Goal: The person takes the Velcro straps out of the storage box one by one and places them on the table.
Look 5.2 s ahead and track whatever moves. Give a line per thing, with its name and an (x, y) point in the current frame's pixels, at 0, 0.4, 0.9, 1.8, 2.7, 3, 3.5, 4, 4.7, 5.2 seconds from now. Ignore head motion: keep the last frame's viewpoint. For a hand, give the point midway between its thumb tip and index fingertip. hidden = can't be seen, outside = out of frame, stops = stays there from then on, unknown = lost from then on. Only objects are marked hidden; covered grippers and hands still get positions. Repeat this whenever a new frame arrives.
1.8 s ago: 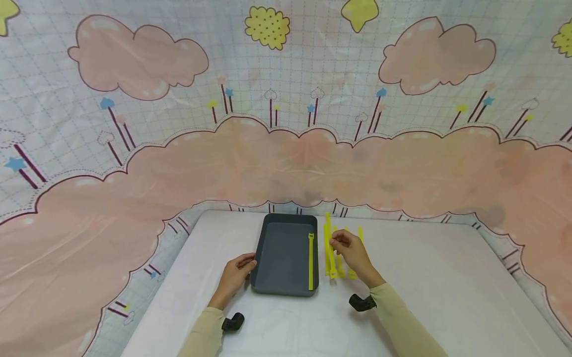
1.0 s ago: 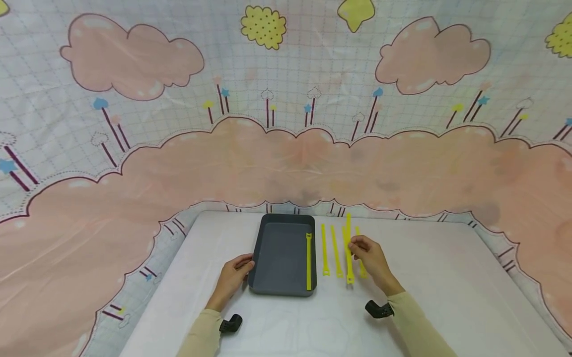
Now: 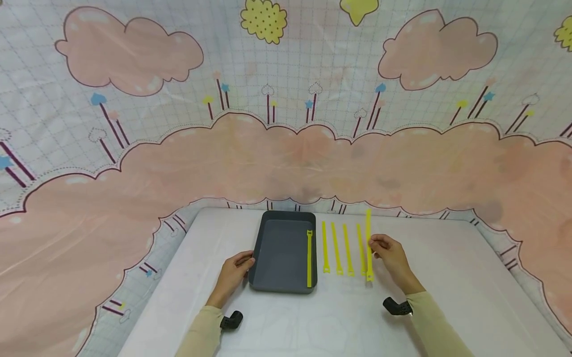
right hand: (363, 241) (368, 238) (369, 238) (369, 244) (369, 245) (371, 244) (368, 239) (356, 233) (331, 234) (312, 241)

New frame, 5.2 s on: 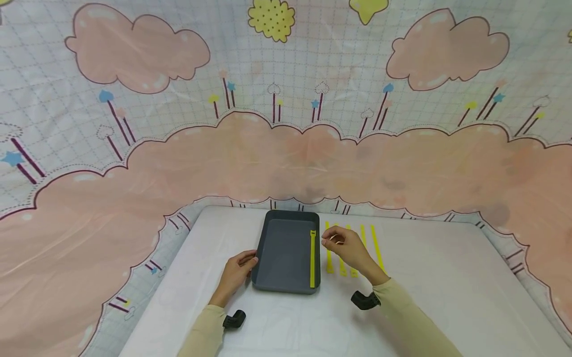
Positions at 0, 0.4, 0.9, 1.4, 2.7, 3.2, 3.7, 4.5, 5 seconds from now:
yellow Velcro strap: (313, 259) (313, 259) (313, 259) (313, 259) (313, 264) (307, 259) (307, 259) (303, 262) (299, 255)
right hand: (316, 241) (306, 248) (299, 254) (293, 258) (300, 259) (299, 255) (297, 252) stops

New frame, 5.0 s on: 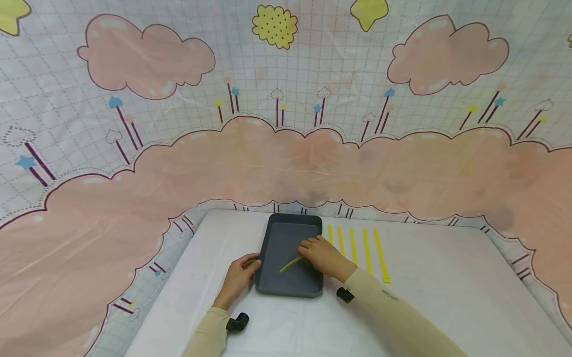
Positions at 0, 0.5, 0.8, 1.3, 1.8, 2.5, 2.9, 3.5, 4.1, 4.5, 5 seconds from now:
yellow Velcro strap: (301, 258) (299, 252) (300, 252) (311, 246) (324, 249) (341, 250) (350, 249) (368, 251) (387, 252) (395, 251) (397, 252)
right hand: (297, 255) (295, 252) (295, 251) (305, 247) (314, 243) (331, 241) (341, 241) (362, 244) (381, 243) (388, 242) (390, 243)

